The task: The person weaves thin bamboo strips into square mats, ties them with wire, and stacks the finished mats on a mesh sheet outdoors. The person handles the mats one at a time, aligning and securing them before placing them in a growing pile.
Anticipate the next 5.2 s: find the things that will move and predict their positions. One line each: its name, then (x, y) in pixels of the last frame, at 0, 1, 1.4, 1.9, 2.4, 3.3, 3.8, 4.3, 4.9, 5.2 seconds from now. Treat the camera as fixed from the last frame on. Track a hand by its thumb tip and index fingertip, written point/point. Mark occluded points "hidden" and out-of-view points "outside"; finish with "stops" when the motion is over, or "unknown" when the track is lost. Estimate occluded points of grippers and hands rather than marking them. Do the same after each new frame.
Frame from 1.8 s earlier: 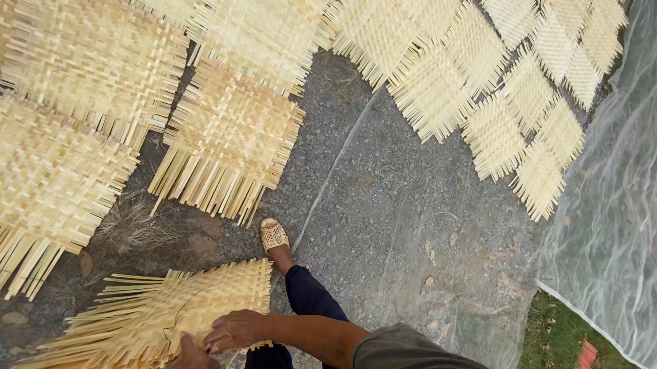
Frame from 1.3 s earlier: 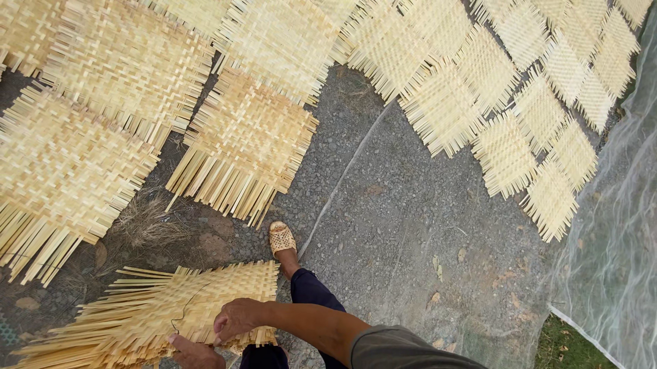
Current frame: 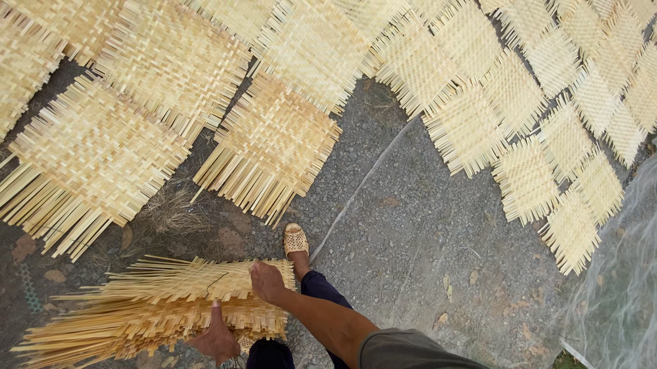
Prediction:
stack of woven bamboo mats: (174, 316) (184, 318) (186, 327) (167, 361) (170, 366) outside (176, 360) (175, 355) outside outside
woven bamboo mat: (195, 279) (202, 282) (193, 282) (149, 288) (184, 241) (196, 270) (209, 220) (215, 226) stops
left hand: (213, 303)/(187, 344) (219, 315)/(209, 333) (212, 329)/(207, 340) outside outside outside outside (207, 360)/(198, 365) outside outside
right hand: (248, 269)/(254, 274) (296, 296)/(289, 276) (280, 277)/(262, 272) (235, 250)/(225, 246) (213, 210)/(209, 204) (229, 222)/(227, 222) (217, 181)/(212, 169) (240, 292)/(238, 280) outside/(220, 362) (227, 359)/(227, 358)

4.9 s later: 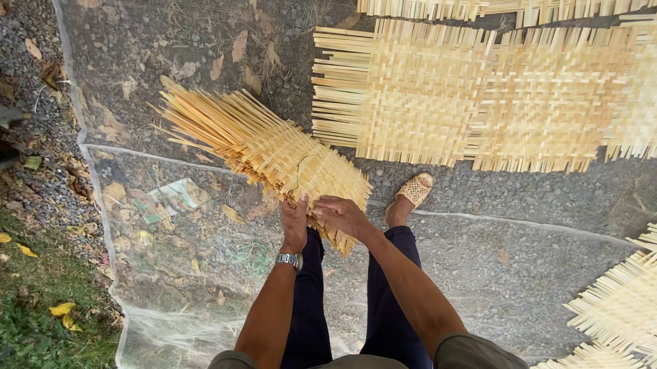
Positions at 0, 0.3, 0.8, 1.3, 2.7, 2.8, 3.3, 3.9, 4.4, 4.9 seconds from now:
stack of woven bamboo mats: (282, 157) (276, 166) (276, 171) (273, 172) (274, 183) (274, 182) (270, 185) (267, 188) (276, 195) (368, 216)
woven bamboo mat: hidden hidden hidden (299, 144) (301, 163) (300, 163) (296, 157) (328, 139) (487, 222) (504, 260)
left hand: (305, 196)/(295, 192) (307, 205)/(295, 198) (305, 207)/(294, 199) (302, 210)/(263, 202) (310, 204)/(286, 202) (311, 201)/(284, 202) (301, 204)/(287, 198) (249, 206)/(241, 198) (252, 209)/(245, 203) (342, 228)/(335, 228)
right hand: (317, 214)/(316, 202) (324, 210)/(322, 206) (341, 190)/(336, 198) (355, 171)/(349, 178) (363, 230)/(365, 201) (357, 233)/(361, 202) (355, 226)/(365, 199) (385, 220)/(387, 198) outside (643, 337)/(638, 323)

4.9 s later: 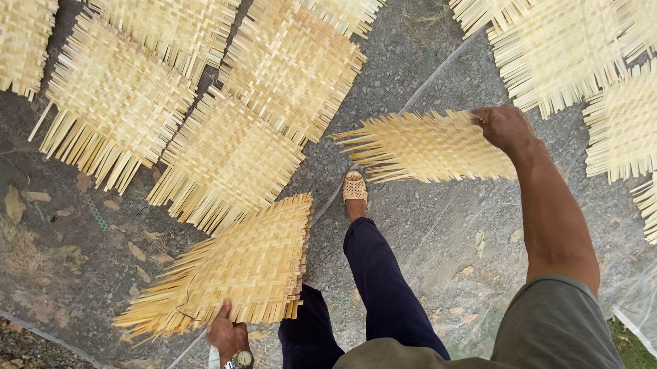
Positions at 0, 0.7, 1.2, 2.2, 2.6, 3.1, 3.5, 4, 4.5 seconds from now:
stack of woven bamboo mats: (241, 272) (289, 222) (285, 226) (303, 256) (308, 264) (318, 266) (316, 267) (315, 276) (315, 273)
woven bamboo mat: (436, 147) (437, 91) (435, 78) stops
left hand: (224, 301)/(226, 304) (268, 253)/(269, 256) (283, 255)/(276, 257) (339, 286)/(335, 281) (334, 291)/(345, 294) (335, 300)/(340, 288) (342, 294)/(340, 286) (361, 272)/(332, 293) (364, 274)/(333, 288)
right hand: (483, 117)/(470, 112) (470, 13)/(462, 1) (320, 219)/(319, 210) (356, 302)/(347, 287) (366, 285)/(363, 285) (364, 313)/(357, 302) (371, 276)/(372, 276) (376, 257)/(375, 260) (376, 259)/(373, 262)

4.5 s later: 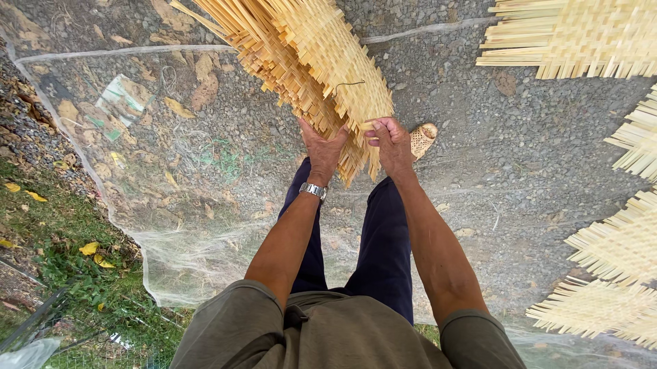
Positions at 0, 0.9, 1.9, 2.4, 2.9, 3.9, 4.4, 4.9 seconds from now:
stack of woven bamboo mats: (298, 77) (307, 56) (316, 58) (320, 64) (317, 65) (329, 65) (331, 71) (309, 76)
woven bamboo mat: (337, 56) (394, 30) (548, 252) (533, 234) (543, 168) (563, 147) stops
left hand: (346, 128)/(301, 114) (324, 127)/(296, 114) (298, 134)/(293, 116) (296, 138)/(290, 118) (292, 137)/(288, 122) (337, 129)/(316, 108) (343, 121)/(329, 101) (351, 127)/(321, 106)
right hand: (376, 121)/(369, 123) (443, 130)/(445, 118) (629, 326)/(616, 315) (622, 263)/(622, 254) (649, 177)/outside (340, 150)/(348, 128) (364, 137)/(363, 129) (374, 144)/(394, 117)

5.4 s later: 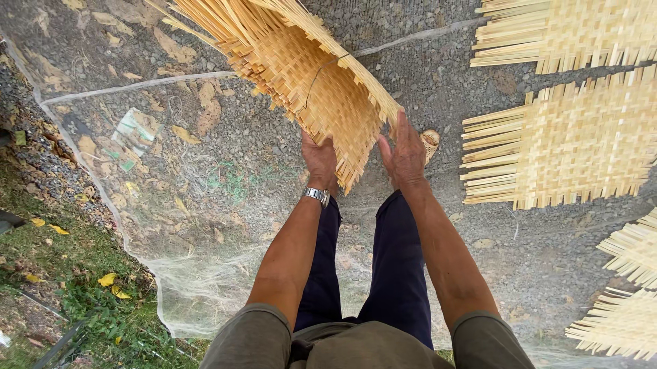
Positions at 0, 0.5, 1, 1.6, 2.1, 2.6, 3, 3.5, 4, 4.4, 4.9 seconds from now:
stack of woven bamboo mats: (303, 87) (274, 142) (219, 185) (264, 163) (283, 148) (296, 139) (300, 145) (298, 168) (293, 179) (276, 180) (286, 170)
woven bamboo mat: (339, 53) (349, 69) (366, 124) (415, 61) (433, 61) stops
left hand: (330, 136)/(312, 116) (253, 182)/(245, 172) (205, 216)/(197, 209) (252, 204)/(240, 199) (282, 186)/(268, 175) (308, 180)/(296, 161) (314, 183)/(313, 169) (317, 209)/(314, 202) (322, 224)/(317, 216) (333, 202)/(321, 205) (332, 195)/(315, 192)
right hand: (385, 137)/(398, 114) (435, 149)/(428, 135) (446, 177)/(428, 164) (499, 17)/(486, 14) (407, 83)/(421, 62) (312, 195)/(320, 174) (317, 203)/(322, 187) (329, 222)/(330, 218) (351, 204)/(348, 209) (354, 201)/(352, 200) (373, 200)/(377, 183)

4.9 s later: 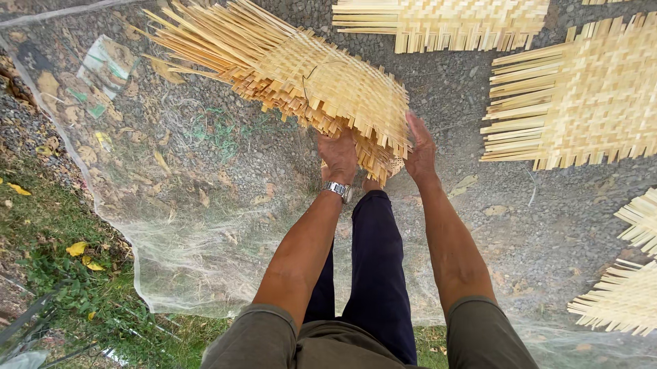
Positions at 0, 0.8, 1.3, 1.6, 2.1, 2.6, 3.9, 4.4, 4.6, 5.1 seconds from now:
stack of woven bamboo mats: (293, 94) (303, 150) (334, 170) (368, 173) (407, 185) (417, 185) (411, 170) (407, 166) (407, 163) (407, 169)
woven bamboo mat: (334, 80) (441, 184) (483, 290) (477, 269) (543, 215) stops
left hand: (347, 127)/(326, 126) (268, 167)/(259, 150) (302, 178)/(296, 166) (339, 184)/(333, 174) (385, 200)/(375, 190) (394, 201)/(391, 192) (409, 207)/(393, 174) (402, 197)/(386, 167) (389, 191)/(398, 175) (379, 188)/(391, 172)
right hand: (395, 134)/(402, 113) (510, 302)/(513, 285) outside/(535, 368) (558, 312)/(554, 307) (574, 249)/(592, 245) (403, 232)/(405, 204) (433, 202)/(417, 201) (424, 187)/(406, 185) (409, 191)/(402, 185) (395, 219)/(409, 196)

